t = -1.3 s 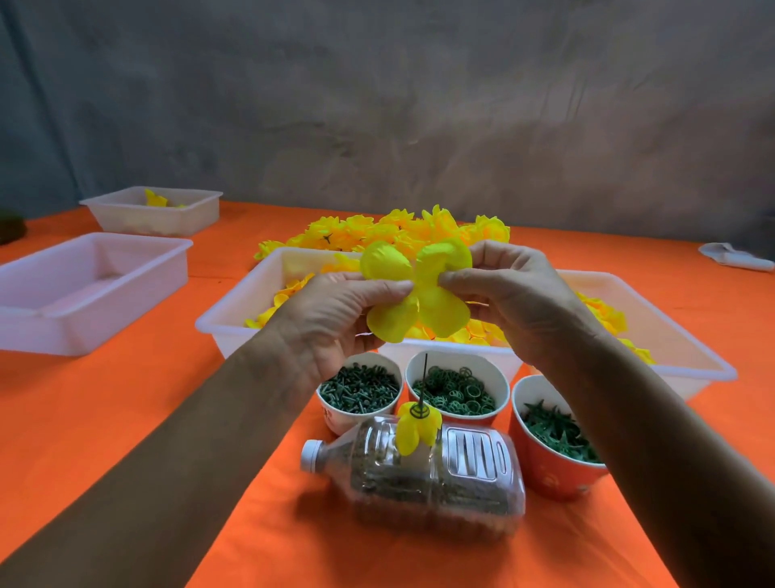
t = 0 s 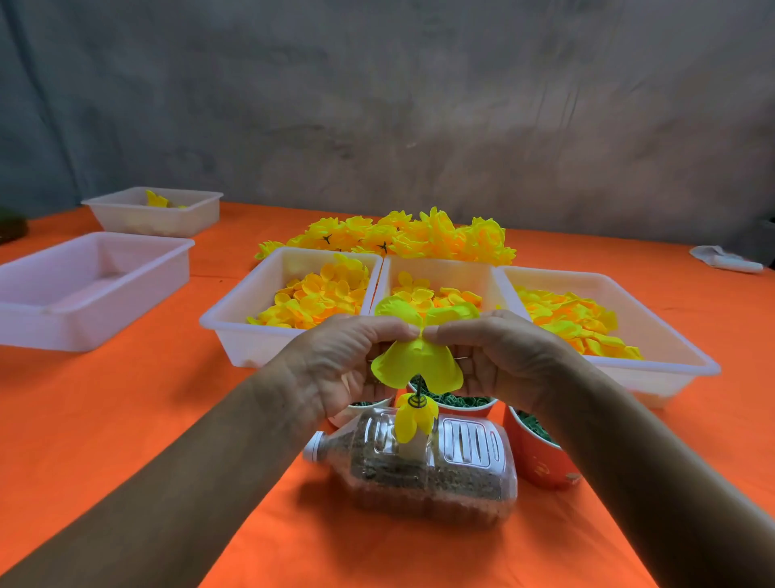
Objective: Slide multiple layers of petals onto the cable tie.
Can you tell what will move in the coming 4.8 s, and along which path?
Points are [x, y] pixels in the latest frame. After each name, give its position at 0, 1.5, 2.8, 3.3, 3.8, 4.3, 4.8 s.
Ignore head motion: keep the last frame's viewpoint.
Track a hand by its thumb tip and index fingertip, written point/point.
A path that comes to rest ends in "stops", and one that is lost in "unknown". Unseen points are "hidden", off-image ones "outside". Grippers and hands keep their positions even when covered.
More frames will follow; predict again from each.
yellow rounded four-lobed petal layer: [420, 339] [423, 388] [415, 403] [421, 407] [419, 416] stops
left hand: [425, 338]/[431, 344] [417, 377]/[413, 361] [413, 405]/[405, 380] [430, 393]/[430, 381] [430, 397]/[421, 394] stops
right hand: [418, 338]/[411, 342] [419, 384]/[419, 375] [415, 399]/[402, 383] [421, 401]/[423, 389] [429, 320]/[425, 315] [431, 316]/[426, 325] [479, 306]/[471, 298]

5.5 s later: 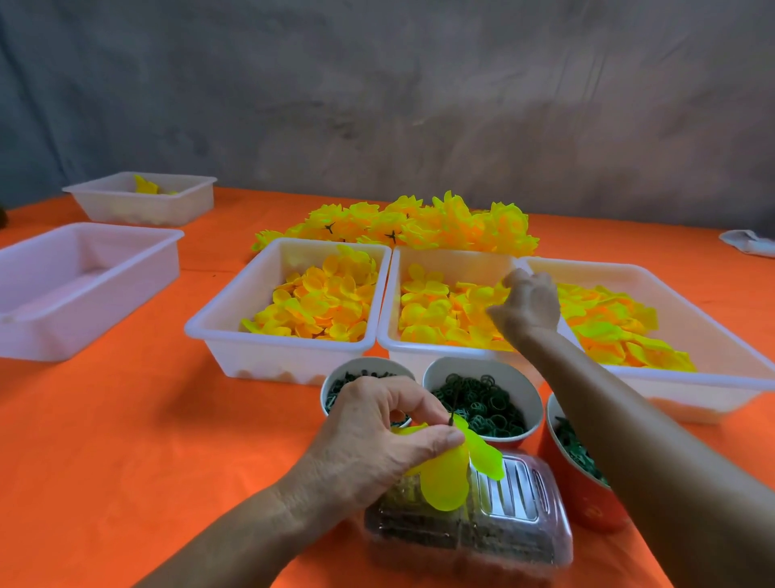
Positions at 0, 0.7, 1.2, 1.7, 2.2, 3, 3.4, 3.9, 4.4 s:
yellow fabric petal layer: [487, 309] [500, 317] [534, 287] [497, 316] [515, 303] hidden hidden hidden hidden
yellow rounded four-lobed petal layer: hidden hidden hidden hidden hidden [456, 316] [468, 316] [467, 321] [479, 277]
right hand: [495, 306]/[504, 285] [492, 315]/[504, 321] [534, 277]/[540, 270] [486, 318]/[496, 312] [436, 308]/[458, 320] [470, 312]/[472, 297] [471, 299]/[485, 298] [477, 286]/[493, 300] [492, 260]/[502, 255]

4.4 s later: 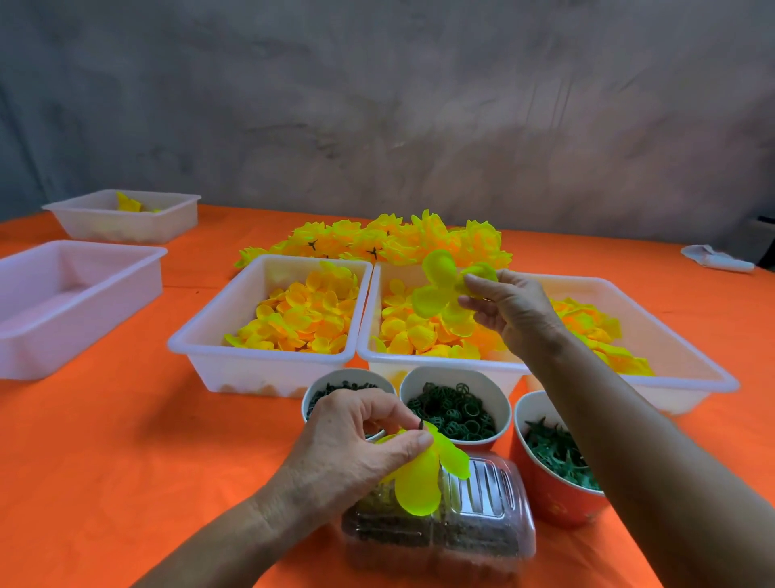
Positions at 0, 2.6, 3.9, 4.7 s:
yellow rounded four-lobed petal layer: [423, 466] [432, 530] stops
yellow rounded four-lobed petal layer: [451, 291] [426, 362] [428, 380] [423, 384]
left hand: [430, 433]/[423, 439] [420, 357]/[424, 356] [428, 375]/[435, 380] [421, 378]/[425, 383]
right hand: [461, 276]/[470, 271] [427, 366]/[431, 346] [425, 385]/[440, 357] [421, 391]/[433, 367]

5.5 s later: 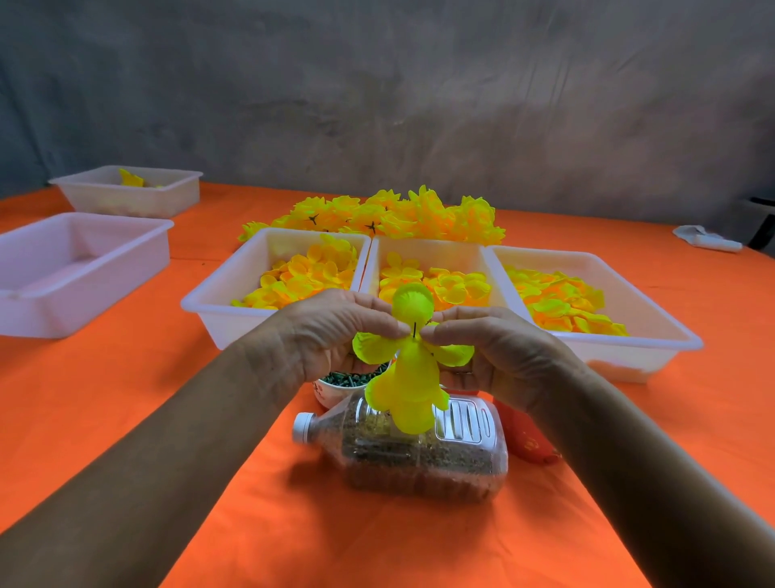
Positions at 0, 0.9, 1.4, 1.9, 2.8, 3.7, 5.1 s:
yellow rounded four-lobed petal layer: [413, 339] [412, 354] [412, 366] [411, 380] [409, 377] [408, 382] [409, 396]
left hand: [410, 339]/[406, 320] [404, 356]/[407, 336] [402, 362]/[404, 341] [398, 379]/[401, 356] [399, 376]/[398, 357] [400, 371]/[396, 336] [427, 376]/[414, 372]
right hand: [412, 338]/[419, 323] [413, 348]/[408, 341] [412, 362]/[408, 347] [411, 377]/[409, 360] [410, 373]/[412, 358] [409, 380]/[410, 363] [556, 314]/[543, 310]

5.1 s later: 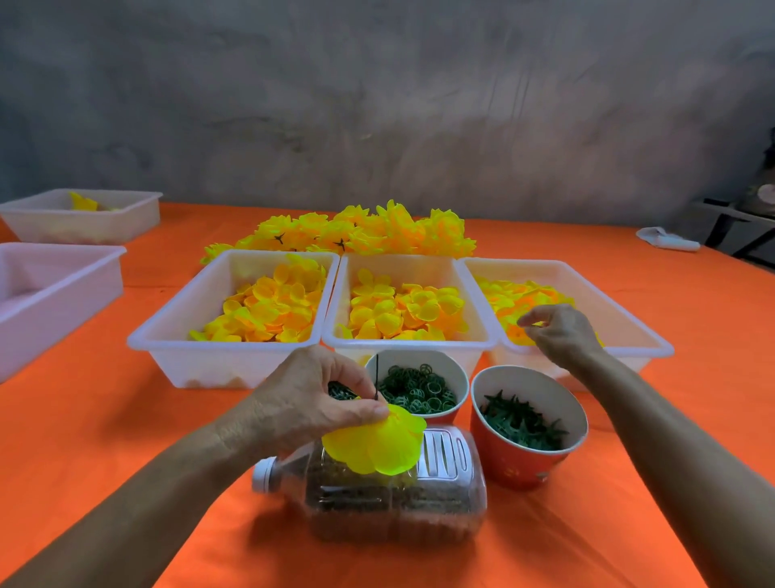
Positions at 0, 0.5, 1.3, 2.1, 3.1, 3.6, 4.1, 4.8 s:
yellow pointed petal layer: hidden hidden hidden [544, 296] [403, 301] [380, 293] [377, 305] [375, 339]
left hand: [395, 414]/[382, 409] [396, 409]/[383, 413] [391, 413]/[380, 416] [392, 412]/[380, 418] [362, 300]/[359, 281] [374, 289]/[374, 289] [366, 305]/[364, 303] [372, 347]/[371, 331]
right hand: [530, 328]/[517, 324] [536, 329]/[523, 339] [535, 332]/[528, 334] [552, 303]/[556, 303] [428, 328]/[409, 312] [442, 253]/[404, 271] [395, 303]/[381, 274] [384, 363]/[371, 336]

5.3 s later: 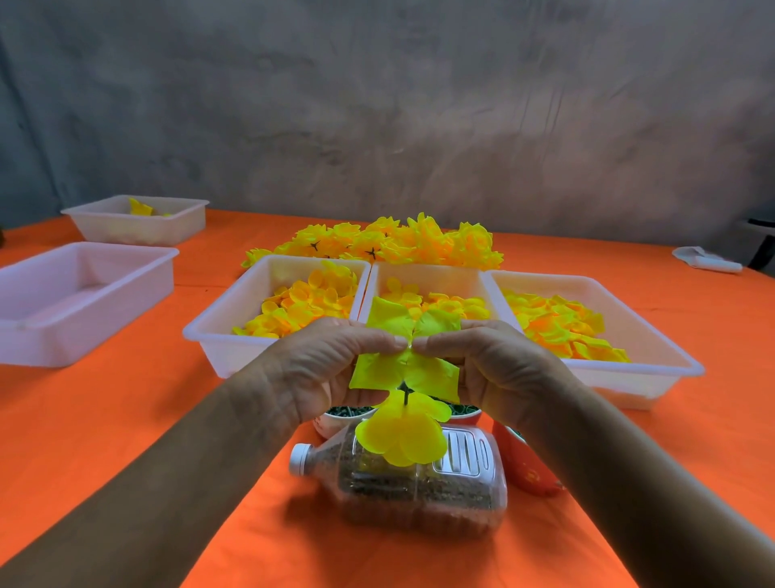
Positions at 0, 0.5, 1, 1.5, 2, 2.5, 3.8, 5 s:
yellow pointed petal layer: [408, 349] [408, 356] [409, 360] [410, 361] [409, 368] [410, 384] [405, 411] [403, 419]
left hand: [408, 357]/[407, 340] [408, 362]/[410, 350] [403, 359]/[407, 353] [410, 367]/[411, 351] [407, 362]/[407, 351] [398, 382]/[398, 356] [398, 409]/[396, 378] [426, 408]/[415, 399]
right hand: [406, 352]/[413, 340] [404, 358]/[414, 346] [404, 365]/[411, 350] [406, 366]/[405, 353] [405, 377]/[404, 357] [407, 383]/[405, 360] [404, 404]/[401, 386] [557, 338]/[550, 329]

